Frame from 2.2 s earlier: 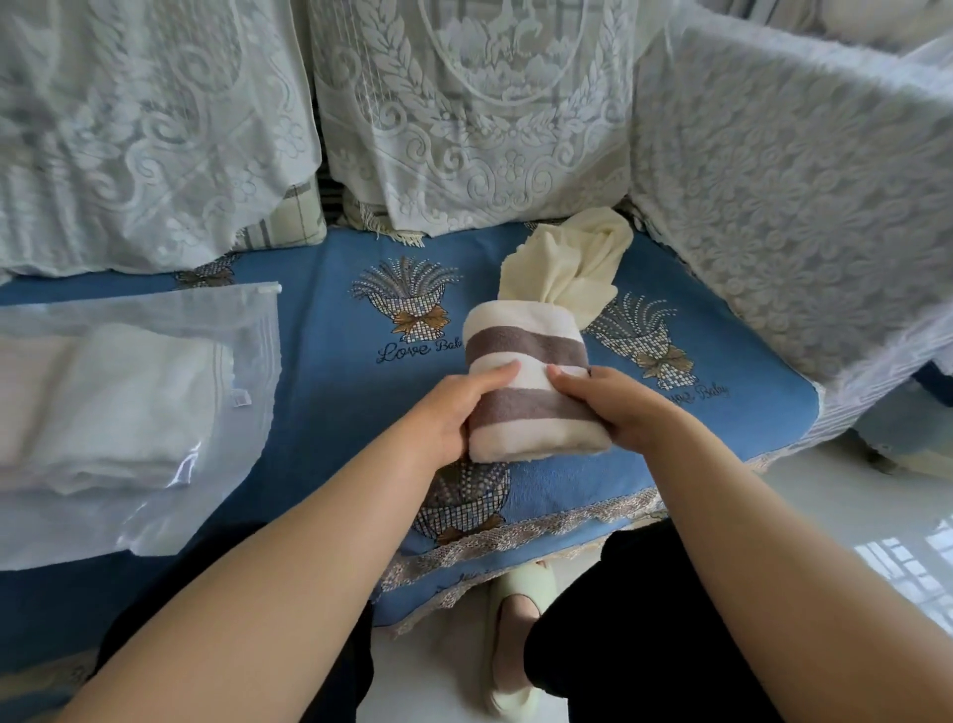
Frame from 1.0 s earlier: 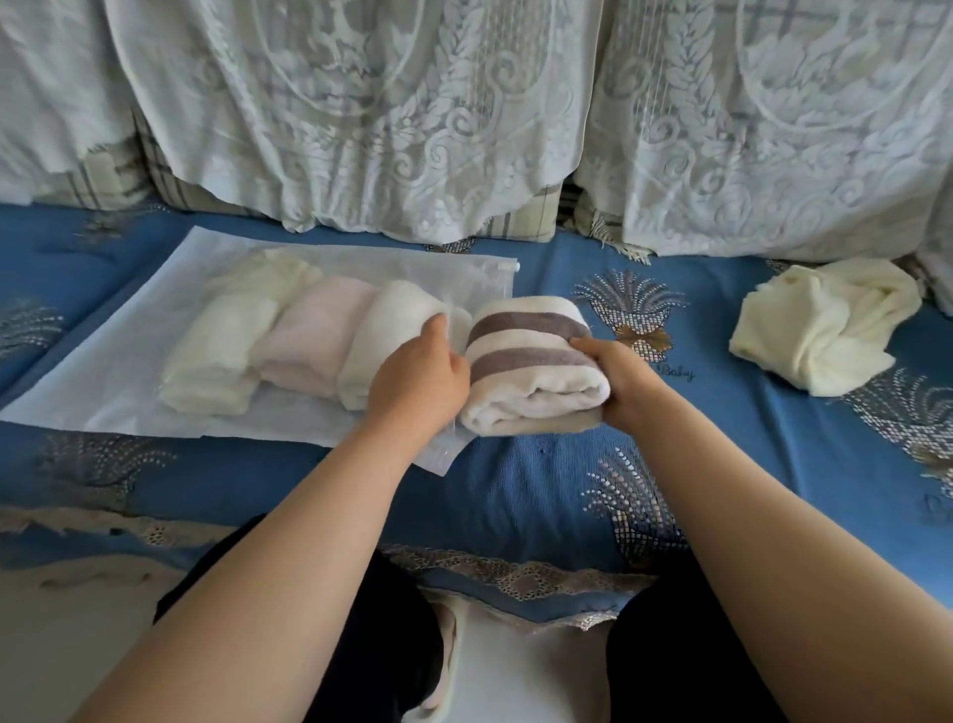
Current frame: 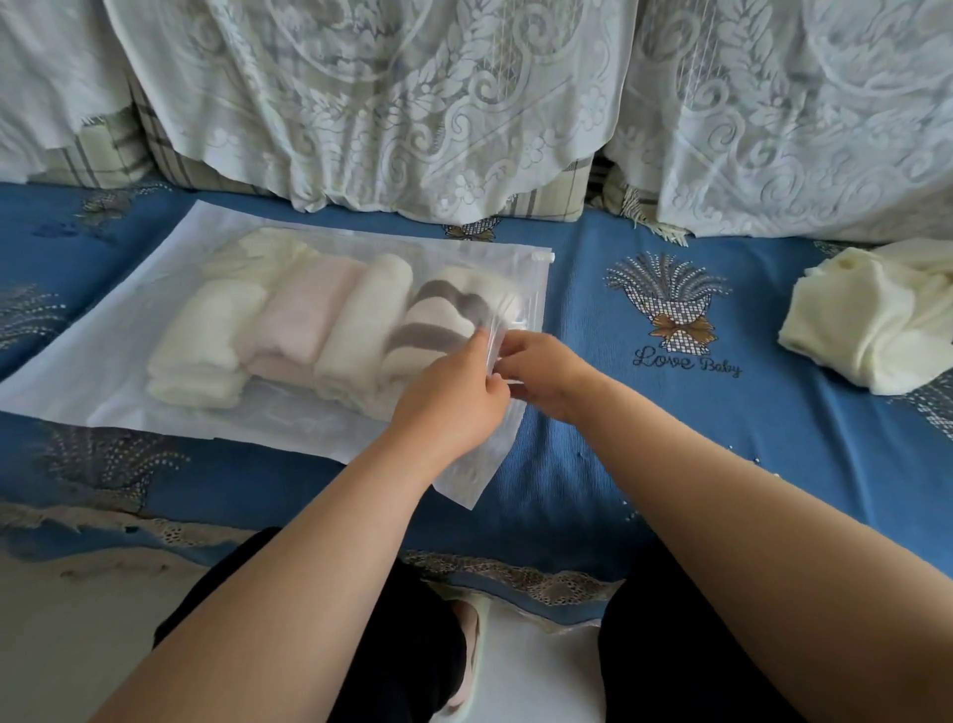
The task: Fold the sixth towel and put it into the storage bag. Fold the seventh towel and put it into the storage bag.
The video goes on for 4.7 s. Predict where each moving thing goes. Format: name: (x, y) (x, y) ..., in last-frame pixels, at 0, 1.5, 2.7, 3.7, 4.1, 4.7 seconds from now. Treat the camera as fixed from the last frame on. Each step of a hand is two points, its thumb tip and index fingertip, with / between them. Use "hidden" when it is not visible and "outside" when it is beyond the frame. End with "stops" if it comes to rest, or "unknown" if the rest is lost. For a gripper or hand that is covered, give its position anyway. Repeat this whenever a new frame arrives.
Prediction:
white towel with brown stripes: (444, 331) (486, 354) stops
cream towel: (871, 316) (830, 330) (701, 330) (670, 358) (664, 385) (758, 339)
vacuum storage bag: (305, 335) (449, 359) stops
left hand: (493, 366)/(484, 311) (713, 302)/(701, 345) (580, 303)/(582, 280) (615, 252)/(602, 262) (683, 288)/(678, 278) (704, 299)/(682, 320)
right hand: (498, 376)/(478, 357) (790, 329)/(798, 294) outside/(939, 236) (897, 361)/(920, 388) (826, 366)/(807, 335) outside

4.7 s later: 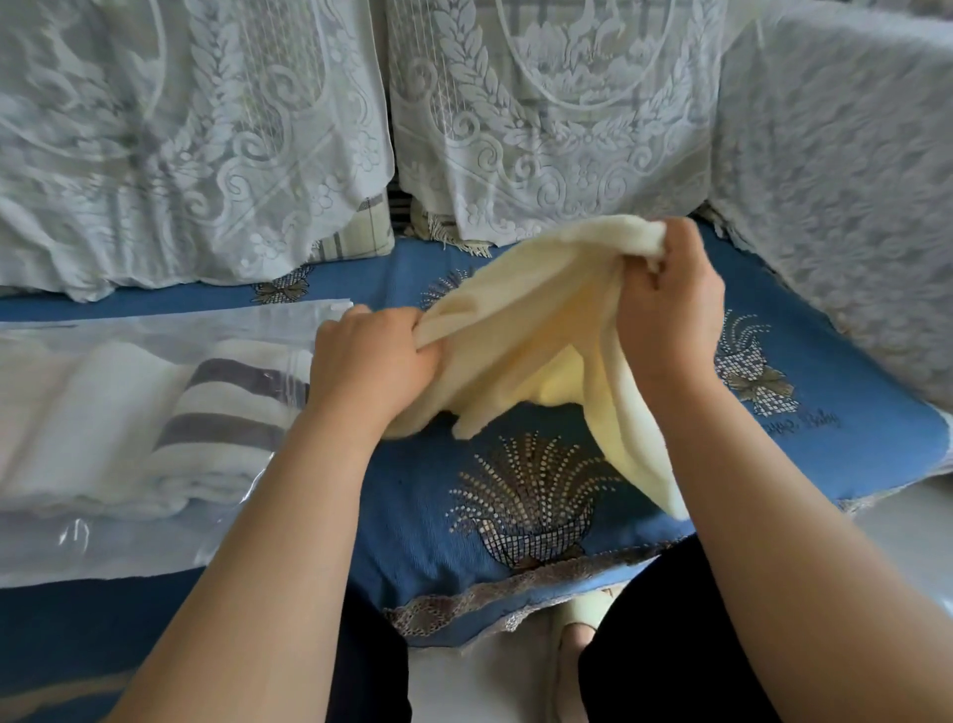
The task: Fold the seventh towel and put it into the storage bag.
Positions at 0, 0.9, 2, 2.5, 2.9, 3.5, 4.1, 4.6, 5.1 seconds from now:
cream towel: (543, 328) (528, 396) (522, 428) (519, 432) (523, 440) (497, 505) (531, 349) (560, 581) (528, 180)
left hand: (430, 315)/(424, 337) (468, 348)/(479, 307) (486, 316)/(507, 338) (498, 331)/(515, 328) (447, 293)/(471, 316) (297, 190)/(319, 193) (102, 0)/(188, 51) (212, 79)/(240, 154) outside
right hand: (646, 251)/(641, 239) (573, 323)/(536, 296) (488, 327)/(501, 334) (497, 322)/(520, 336) (469, 384)/(561, 398) (726, 562)/(901, 572) (939, 273)/(859, 272) (798, 434)/(689, 407) (861, 13)/(930, 29)

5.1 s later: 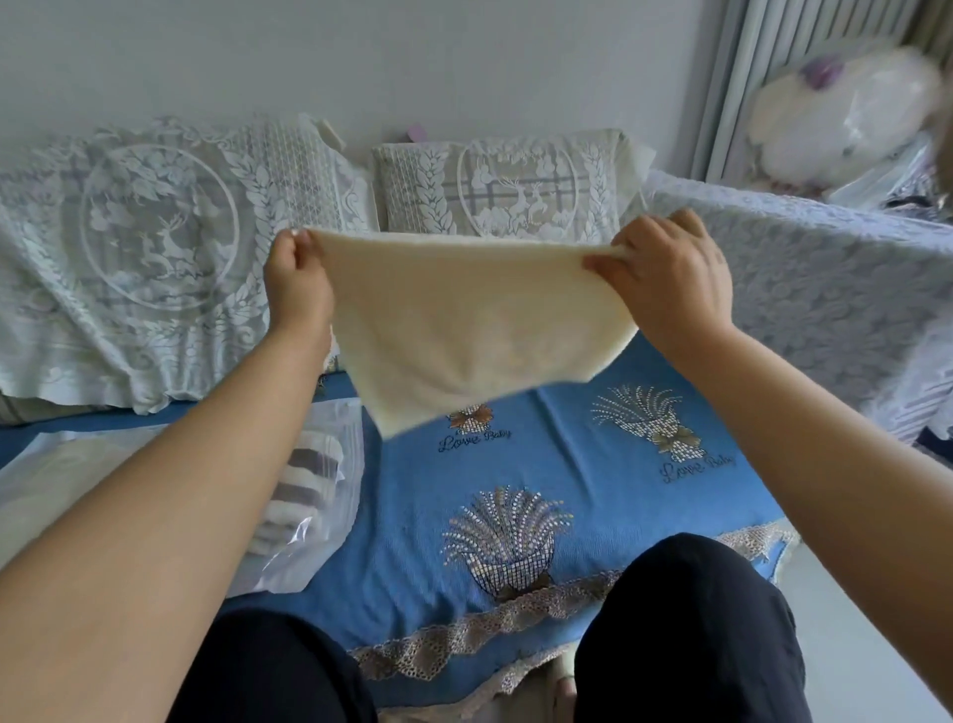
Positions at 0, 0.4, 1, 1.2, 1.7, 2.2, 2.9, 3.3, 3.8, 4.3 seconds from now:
cream towel: (469, 318) (504, 465) (508, 475) (508, 477) (504, 470) stops
left hand: (301, 230)/(324, 252) (393, 494)/(385, 516) (405, 458)/(396, 470) (408, 467)/(396, 475) (498, 544)/(487, 478) (416, 523)/(444, 477) (416, 442)/(399, 439) (424, 447)/(412, 427) (459, 462)/(452, 442) (431, 458)/(419, 471)
right hand: (589, 253)/(625, 253) (621, 511)/(621, 499) (597, 467)/(603, 470) (593, 467)/(603, 470) (498, 564)/(500, 485) (603, 503)/(573, 466) (600, 431)/(608, 438) (606, 444)/(622, 432) (541, 459)/(545, 437) (498, 482)/(501, 447)

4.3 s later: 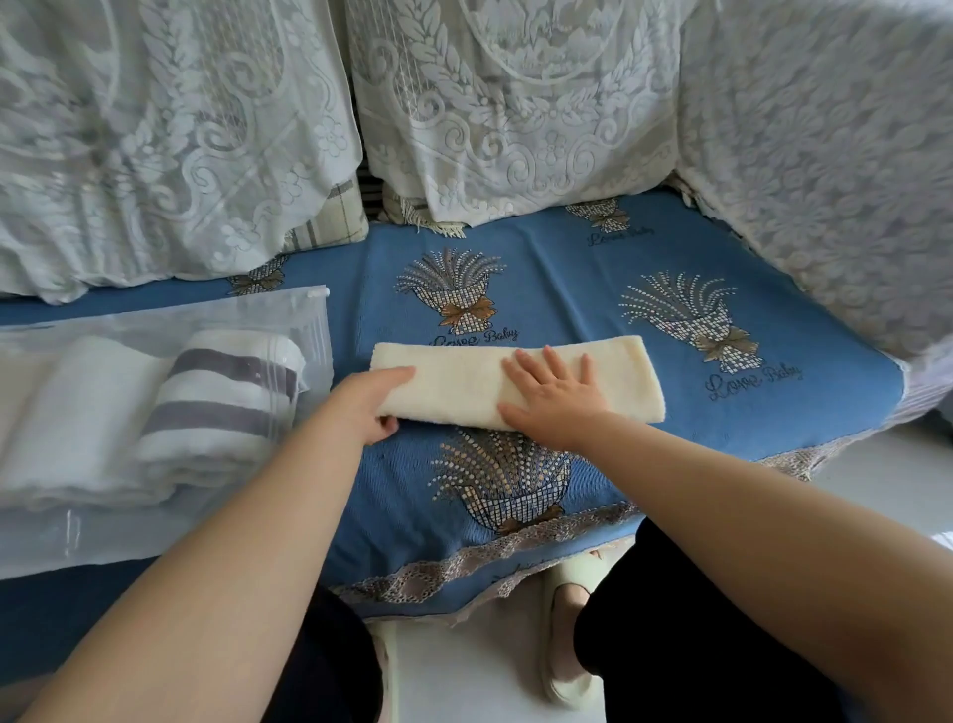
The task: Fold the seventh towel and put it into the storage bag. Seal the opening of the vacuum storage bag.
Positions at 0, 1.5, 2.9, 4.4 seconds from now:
cream towel: (509, 383) (565, 360) (288, 381) (187, 390)
vacuum storage bag: (141, 428) (141, 428) (19, 445) (10, 432)
left hand: (417, 369)/(402, 383) (517, 325)/(527, 340) (226, 370)/(230, 346) (149, 477)/(189, 456)
right hand: (503, 399)/(506, 353) (601, 361)/(600, 318) (308, 356)/(330, 374) (311, 407)/(287, 391)

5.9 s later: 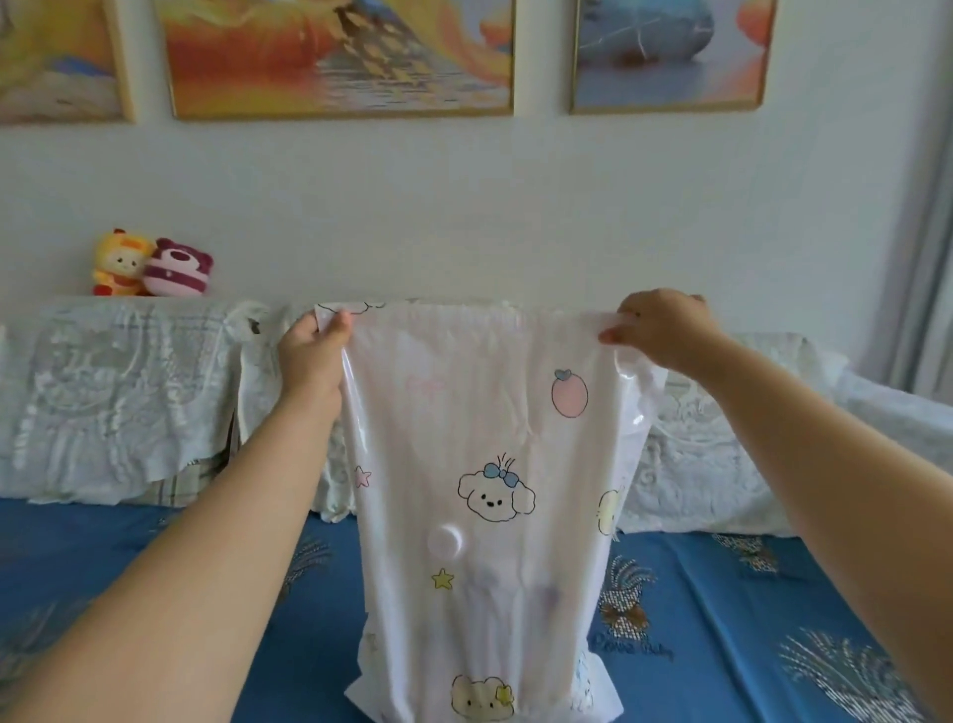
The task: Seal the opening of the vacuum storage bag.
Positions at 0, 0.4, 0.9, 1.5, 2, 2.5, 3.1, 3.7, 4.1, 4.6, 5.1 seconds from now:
vacuum storage bag: (484, 514) (485, 532) (493, 528) (502, 543) (502, 544) (490, 541) (507, 537) (507, 545) (504, 552) stops
small white slider clip: (509, 570) (509, 570) (509, 570) (601, 347) (497, 361) (359, 338) (360, 344) (412, 334) (541, 328) (566, 352) (562, 355)
left hand: (347, 313)/(347, 318) (371, 305)/(346, 291) (586, 350)/(599, 321) (618, 343)/(610, 350) (508, 353)/(510, 363) (351, 332)/(354, 337) (350, 339)/(362, 330) (414, 321)/(422, 319) (545, 321)/(547, 322) (581, 342)/(579, 338) (572, 346)/(572, 344)
right hand: (598, 329)/(619, 321) (602, 365)/(617, 362) (629, 358)/(630, 369) (628, 354)/(629, 372) (670, 360)/(665, 373) (660, 356)/(652, 363) (664, 361)/(653, 371) (641, 361)/(627, 375) (559, 367)/(561, 374) (566, 367)/(573, 374) (576, 370)/(575, 356)

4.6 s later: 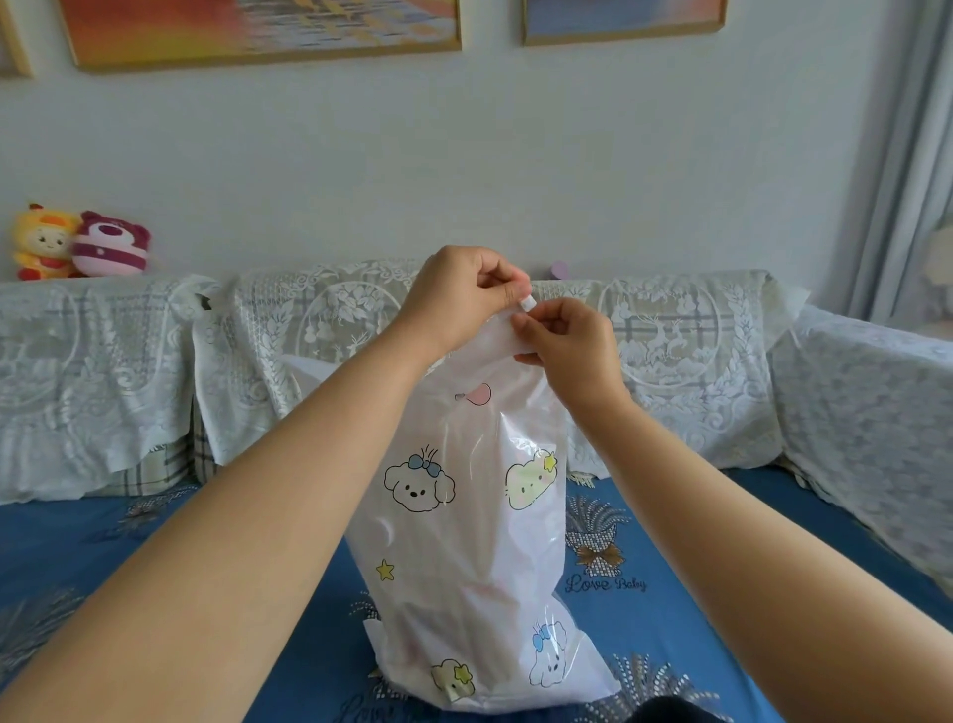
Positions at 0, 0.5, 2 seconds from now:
vacuum storage bag: (469, 510) (470, 509) (502, 537)
left hand: (529, 286)/(527, 282) (522, 293)/(522, 291) (485, 573)/(487, 554)
right hand: (516, 315)/(524, 322) (527, 317)/(526, 303) (610, 603)/(606, 598)

